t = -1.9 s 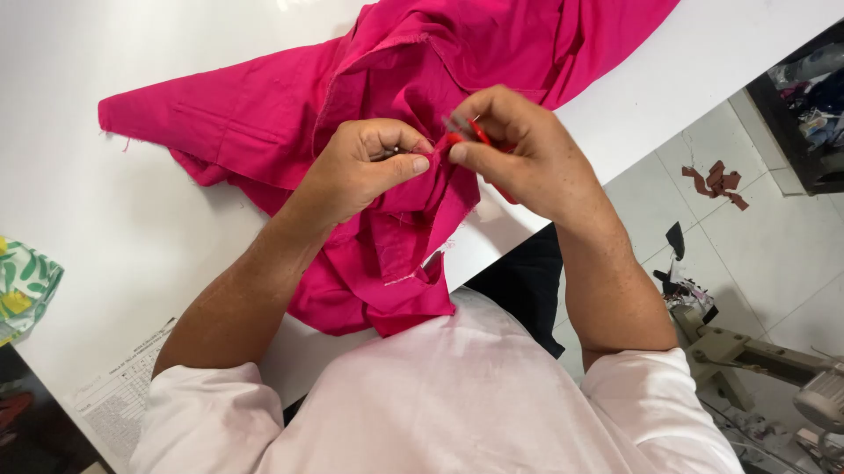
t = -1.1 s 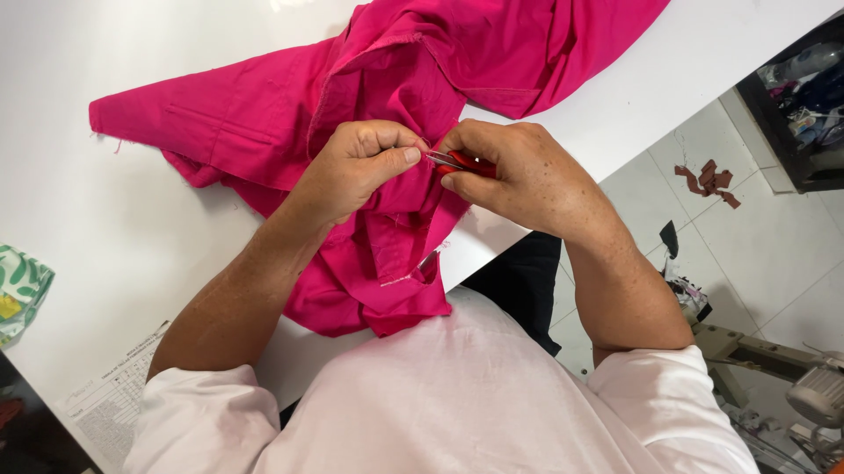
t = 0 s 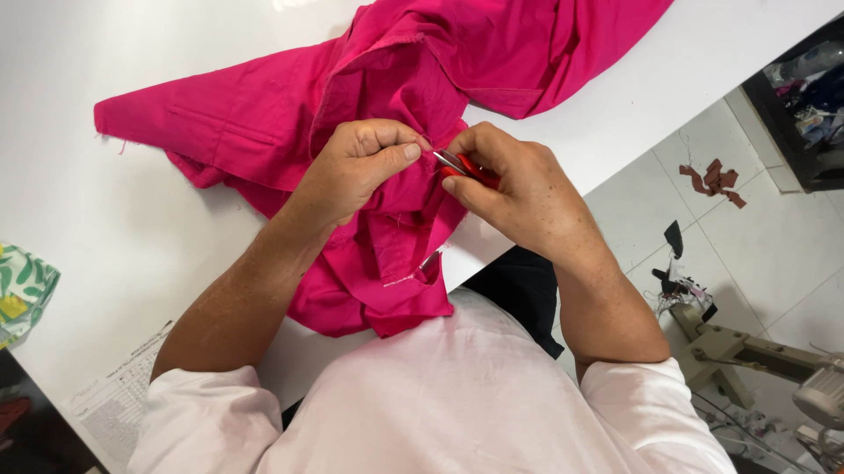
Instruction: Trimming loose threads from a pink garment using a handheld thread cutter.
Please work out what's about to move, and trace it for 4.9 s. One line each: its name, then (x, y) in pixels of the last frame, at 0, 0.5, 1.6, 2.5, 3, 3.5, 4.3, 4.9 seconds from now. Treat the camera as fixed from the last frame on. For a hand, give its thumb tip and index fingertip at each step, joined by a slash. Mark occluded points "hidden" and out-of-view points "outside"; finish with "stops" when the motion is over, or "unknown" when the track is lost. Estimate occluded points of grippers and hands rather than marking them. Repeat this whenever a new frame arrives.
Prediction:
left hand: (421, 151)/(433, 153) (420, 153)/(432, 157) (419, 159)/(428, 168) (423, 173)/(433, 157) (423, 176)/(433, 163) (417, 167)/(429, 155) stops

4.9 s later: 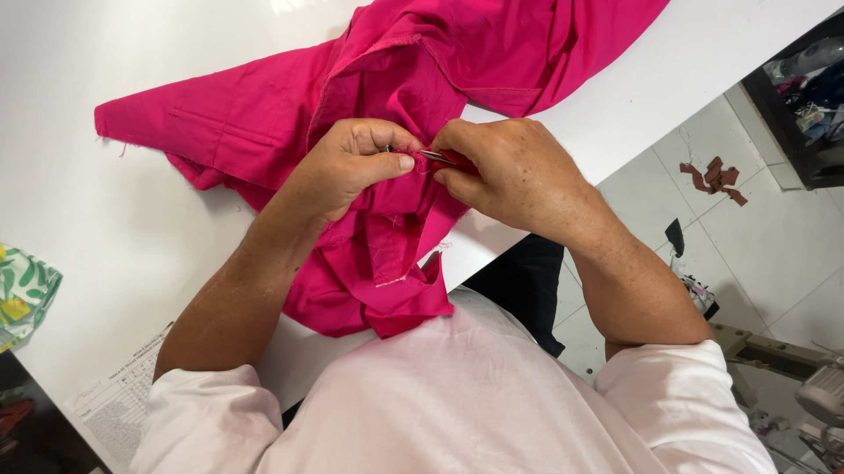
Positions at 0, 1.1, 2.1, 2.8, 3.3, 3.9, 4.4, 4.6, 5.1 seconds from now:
red thread snips: (456, 161) (459, 170) (458, 170) (485, 148) (471, 173) (465, 169) (482, 146) (477, 171) (457, 160)
left hand: (416, 169)/(429, 152) (424, 165)/(433, 148) (430, 162)/(436, 150) (431, 160)/(435, 157) (432, 165)/(440, 161) (426, 163)/(435, 162) (429, 166)/(438, 167) (427, 163)/(438, 161) (435, 163)/(447, 156)
right hand: (446, 176)/(441, 156) (452, 182)/(442, 167) (447, 179)/(446, 162) (462, 157)/(464, 139) (456, 185)/(449, 164) (451, 180)/(445, 165) (464, 152)/(464, 137) (458, 185)/(455, 166) (433, 170)/(443, 146)

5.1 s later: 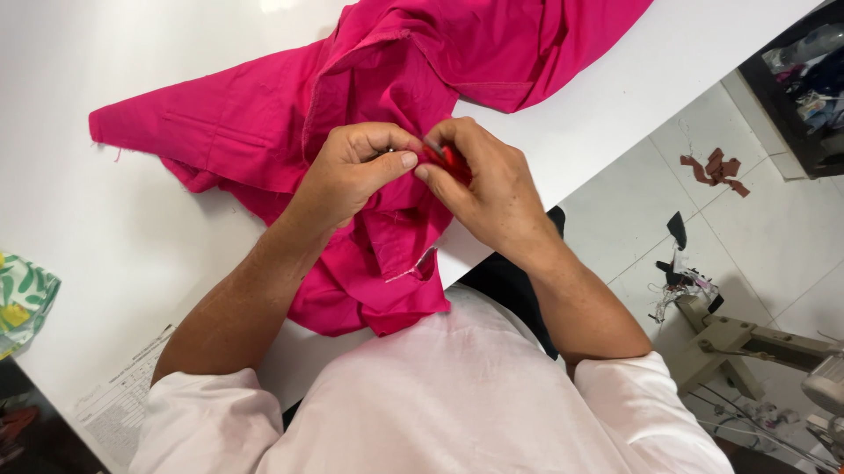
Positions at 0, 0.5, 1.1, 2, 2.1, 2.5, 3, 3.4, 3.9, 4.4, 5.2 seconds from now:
red thread snips: (446, 158) (441, 147) (451, 174) (455, 150) (463, 145) (472, 159) (478, 150) (470, 162) (472, 150) (480, 141) (448, 177)
left hand: (424, 162)/(436, 154) (411, 151)/(421, 136) (404, 154)/(418, 137) (414, 165)/(425, 151) (413, 164)/(422, 154) (410, 156)/(425, 154) (408, 166)/(424, 160) (403, 159)/(416, 158) (416, 163)/(422, 161) (413, 156)/(421, 152) (411, 156)/(424, 150)
right hand: (422, 169)/(431, 144) (415, 149)/(419, 138) (424, 173)/(426, 176) (422, 143)/(425, 149) (432, 139)/(428, 135) (448, 163)/(441, 138) (455, 160)/(441, 146) (439, 162)/(433, 146) (445, 154)/(448, 167) (469, 151)/(467, 128) (439, 184)/(428, 175)

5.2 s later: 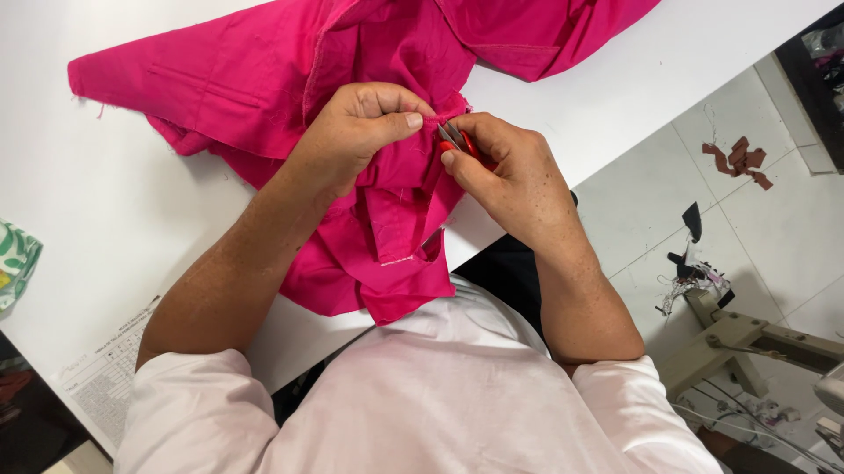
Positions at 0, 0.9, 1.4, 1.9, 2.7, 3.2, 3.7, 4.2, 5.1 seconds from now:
left hand: (422, 122)/(437, 116) (420, 122)/(437, 118) (420, 122)/(437, 118) (427, 125)/(444, 114) (427, 121)/(443, 111) (425, 119)/(442, 109) (428, 120)/(444, 110) (437, 147)/(446, 115) (432, 132)/(441, 109)
right hand: (452, 155)/(440, 144) (453, 154)/(439, 145) (447, 151)/(435, 136) (448, 158)/(439, 137) (447, 152)/(438, 135) (449, 150)/(441, 132) (448, 148)/(440, 132) (471, 129)/(443, 138) (453, 152)/(444, 143)

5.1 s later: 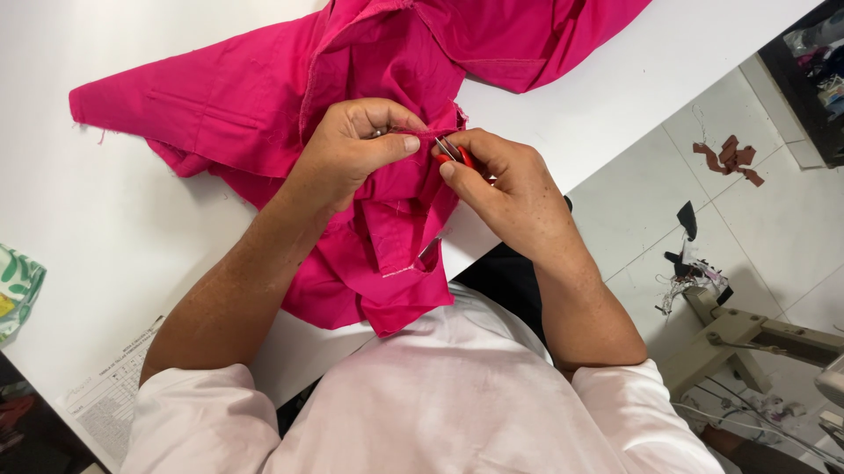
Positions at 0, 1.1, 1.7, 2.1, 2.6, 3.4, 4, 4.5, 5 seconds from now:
right hand: (445, 166)/(436, 156) (443, 166)/(434, 155) (438, 162)/(429, 150) (440, 164)/(431, 153) (439, 162)/(430, 148) (438, 160)/(431, 151) (455, 150)/(433, 161) (455, 169)/(444, 152) (450, 170)/(441, 158)

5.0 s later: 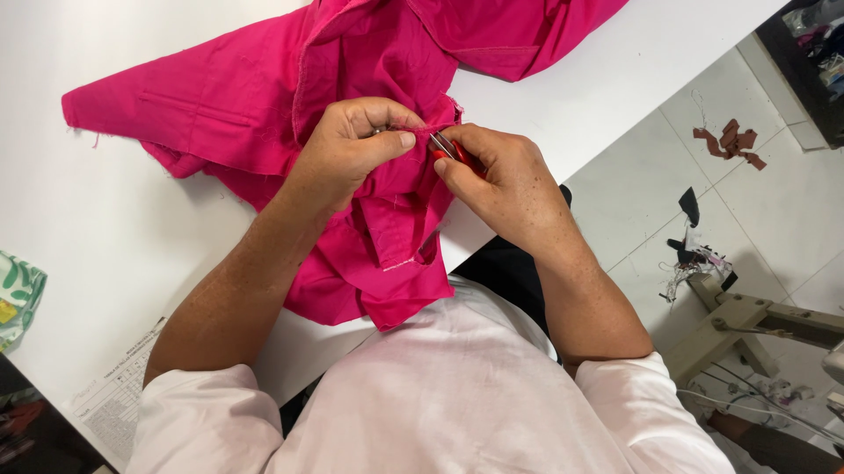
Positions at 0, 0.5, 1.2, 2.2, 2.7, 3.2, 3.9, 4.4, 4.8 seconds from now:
red thread snips: (452, 153) (451, 153) (448, 150) (451, 148) (449, 139) (526, 104) (446, 157) stops
right hand: (444, 161)/(435, 150) (444, 162)/(432, 149) (441, 160)/(431, 147) (435, 157)/(431, 144) (436, 146)/(435, 136) (516, 74)/(514, 68) (438, 168)/(431, 146) (438, 165)/(428, 144) (434, 162)/(428, 146)

